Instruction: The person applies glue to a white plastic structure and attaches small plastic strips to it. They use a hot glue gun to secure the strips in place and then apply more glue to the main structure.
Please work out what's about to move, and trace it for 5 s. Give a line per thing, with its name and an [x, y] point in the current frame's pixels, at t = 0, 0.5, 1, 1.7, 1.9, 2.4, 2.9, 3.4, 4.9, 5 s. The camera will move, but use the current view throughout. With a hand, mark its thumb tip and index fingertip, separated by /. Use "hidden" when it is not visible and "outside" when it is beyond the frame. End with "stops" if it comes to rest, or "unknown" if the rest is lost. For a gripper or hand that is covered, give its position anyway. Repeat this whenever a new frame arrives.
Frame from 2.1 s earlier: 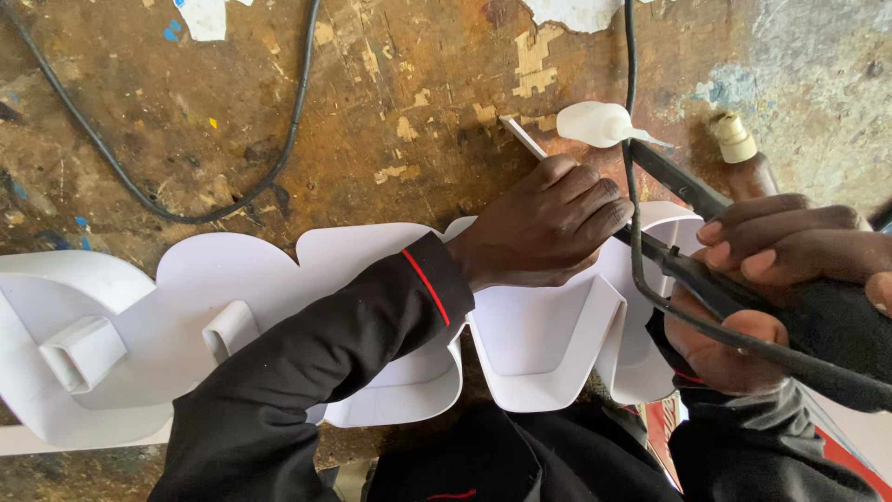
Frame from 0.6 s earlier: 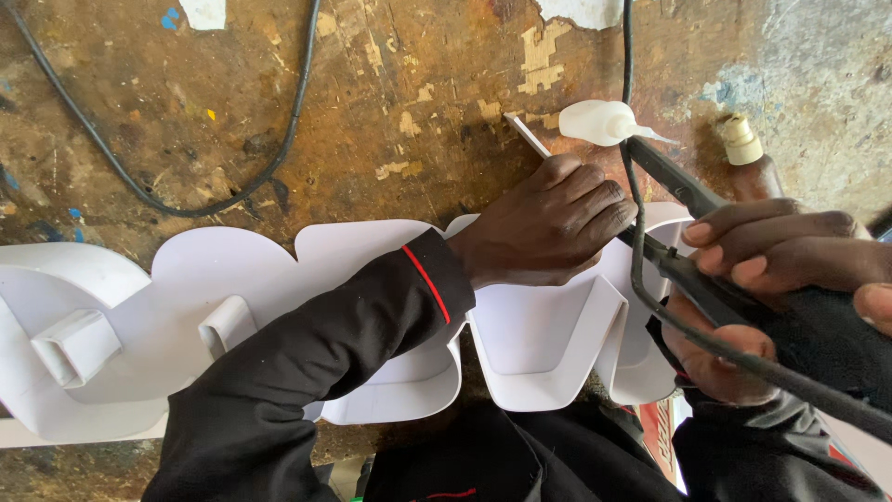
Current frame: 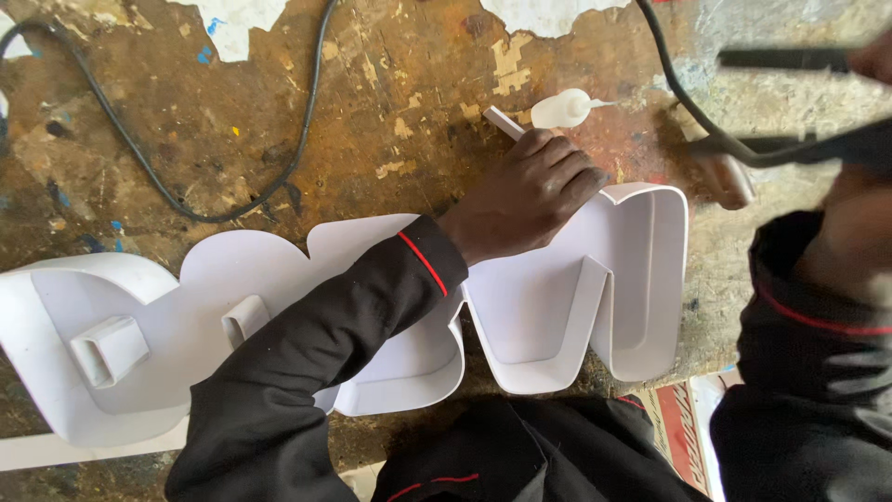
black corded flat-iron heating tool: [630, 46] outside stops
short white plastic strip: [513, 130] [609, 185] [609, 188] [615, 186] [612, 193] [602, 185] [604, 179] [584, 183] [591, 178] [591, 177]
left hand: [574, 177]/[584, 185] [602, 169]/[578, 179] [580, 163]/[577, 189] [586, 165]/[598, 172] [573, 183]/[589, 191] [567, 177]/[587, 179] [569, 172]/[579, 183] [556, 174]/[559, 175] [557, 176]/[558, 182] [554, 179]/[556, 189]

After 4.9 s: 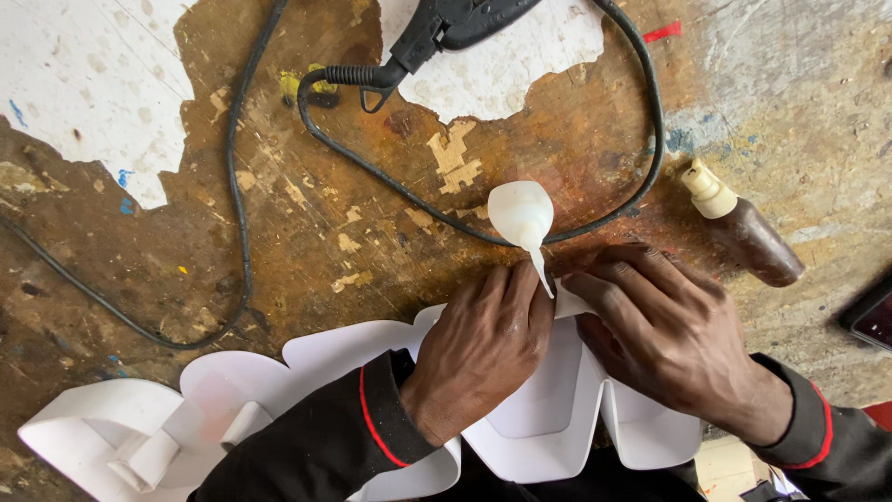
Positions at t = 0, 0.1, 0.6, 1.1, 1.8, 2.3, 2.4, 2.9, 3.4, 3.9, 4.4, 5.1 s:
white glue bottle with thin nozzle: [521, 215] [521, 215] [521, 215] [521, 215] [521, 215] [704, 347] [700, 374] [632, 373] [620, 365] [619, 363] [627, 368] [642, 379]
short white plastic strip: [563, 301] [563, 301] [566, 300] [565, 299] [552, 288] [559, 277] [556, 272] [545, 296] [567, 314] stops
left hand: [523, 300]/[528, 299] [521, 300]/[526, 307] [527, 302]/[537, 278] [527, 296]/[539, 271] [510, 296]/[527, 290] [501, 283]/[523, 281] [499, 279]/[522, 274] [529, 317]/[529, 293] [562, 328]/[536, 318] [564, 328]/[536, 318] [555, 318]/[532, 312] [561, 319]/[538, 315]
right hand: [588, 302]/[575, 284] [594, 300]/[575, 282] [617, 305]/[575, 280] [617, 307]/[593, 302] [551, 297]/[557, 228] [668, 440]/[713, 384] [668, 449]/[725, 425] [612, 417]/[640, 422] [604, 402]/[627, 408] [602, 394]/[624, 402] [608, 395]/[636, 402] [626, 398]/[659, 406]

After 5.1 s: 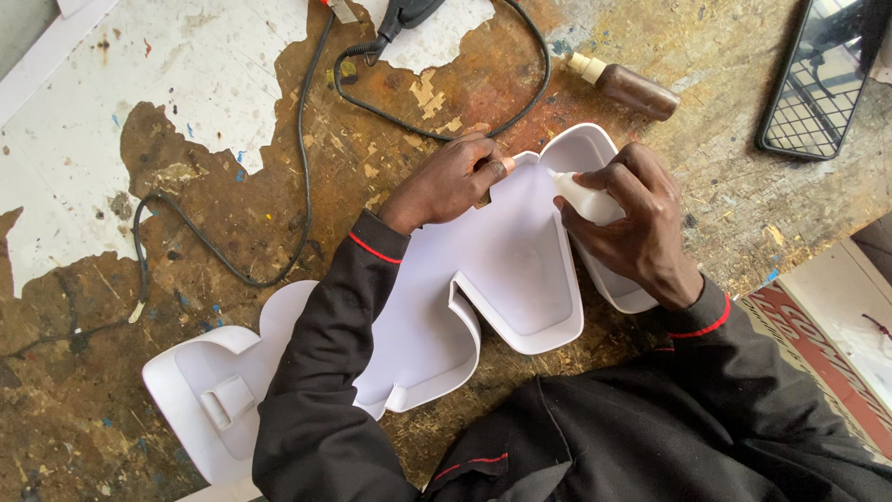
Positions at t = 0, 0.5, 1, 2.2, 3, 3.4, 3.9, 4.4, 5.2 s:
white glue bottle with thin nozzle: [588, 199] [637, 166] [496, 77] [477, 68] stops
brown spray bottle with cream pump: [629, 86] [629, 86] [629, 86] [629, 86] [597, 91] [608, 91] stops
short white plastic strip: [516, 159] [516, 158] [512, 159] [495, 161] [495, 163] [498, 161] [476, 175] [478, 170] [471, 161]
left hand: [509, 161]/[502, 179] [510, 163]/[487, 182] [507, 169]/[487, 183] [505, 170]/[501, 164] [506, 172]/[500, 168] [508, 167]/[478, 181] [451, 178]/[451, 192] [464, 180]/[468, 182] [457, 169]/[456, 177]
right hand: [563, 190]/[582, 181] [608, 172]/[639, 148] [505, 92]/[489, 60] [533, 102]/[539, 105] [571, 91]/[578, 61] [503, 153]/[510, 147] [509, 151]/[515, 160] [510, 149]/[519, 158] [501, 154]/[509, 154]

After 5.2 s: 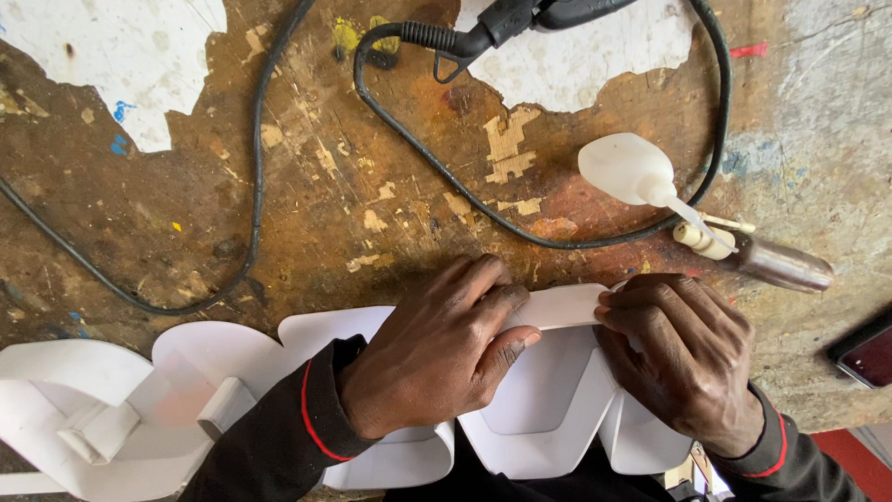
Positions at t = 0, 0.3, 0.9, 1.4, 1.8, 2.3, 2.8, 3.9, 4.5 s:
short white plastic strip: [551, 307] [545, 310] [545, 315] [540, 316] [543, 316] [541, 319] [535, 322] [526, 337] [526, 331]
left hand: [535, 335]/[519, 315] [535, 336]/[508, 320] [532, 360]/[509, 349] [510, 350]/[500, 352] [511, 354]/[503, 361] [520, 357]/[511, 344] [523, 359]/[507, 351] [534, 374]/[512, 352] [536, 376]/[511, 321]
right hand: [598, 319]/[609, 323] [596, 314]/[598, 313] [595, 309]/[598, 321] [582, 309]/[601, 321] [584, 307]/[602, 323] [584, 300]/[605, 328] [579, 302]/[569, 294] [569, 303]/[541, 290] [573, 303]/[548, 282]

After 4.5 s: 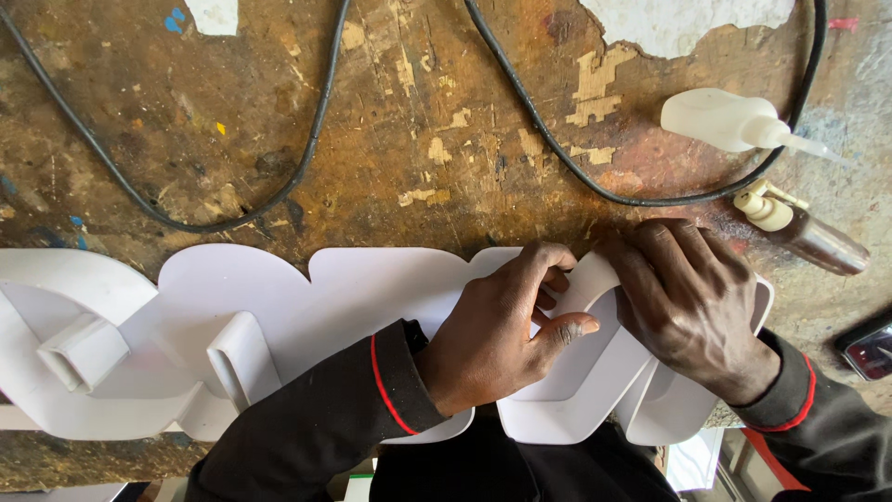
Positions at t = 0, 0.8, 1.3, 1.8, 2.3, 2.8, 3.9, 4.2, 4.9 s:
short white plastic strip: [583, 284] [584, 289] [582, 291] [582, 292] [581, 293] [584, 292] [590, 284] [590, 285] [591, 313]
left hand: [593, 328]/[571, 272] [588, 336]/[578, 264] [590, 337]/[578, 257] [591, 335]/[575, 261] [594, 335]/[576, 264] [596, 341]/[578, 261] [600, 341]/[574, 271] [603, 344]/[567, 273] [598, 350]/[562, 280]
right hand: [633, 261]/[607, 240] [632, 251]/[592, 247] [626, 252]/[590, 246] [614, 251]/[587, 246] [610, 250]/[590, 255] [614, 251]/[599, 247] [641, 257]/[604, 230] [638, 258]/[606, 235] [741, 200]/[774, 152]

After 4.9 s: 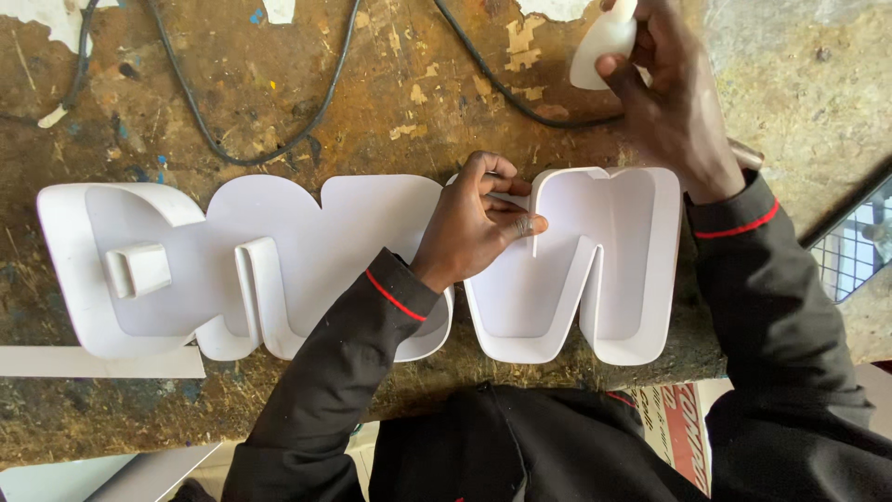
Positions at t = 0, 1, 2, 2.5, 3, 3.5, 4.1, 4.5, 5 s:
white glue bottle with thin nozzle: [605, 49] [626, 201] [627, 205] [635, 207] [732, 145] [568, 71] stops
short white plastic strip: [535, 202] [535, 200] [536, 198] [535, 199] [539, 203] [535, 191] [531, 176] stops
left hand: [543, 230]/[512, 181] [537, 219]/[524, 182] [535, 218]/[522, 182] [534, 220]/[520, 181] [540, 221]/[517, 181] [538, 218]/[513, 180] [533, 204]/[509, 178] stops
right hand: [605, 68]/[614, 30] [605, 210]/[622, 185] [606, 208]/[626, 192] [613, 206]/[639, 190] [714, 160]/[766, 127] [574, 82]/[574, 31] [556, 170]/[559, 168] [562, 157]/[553, 163] [569, 158]/[556, 171]

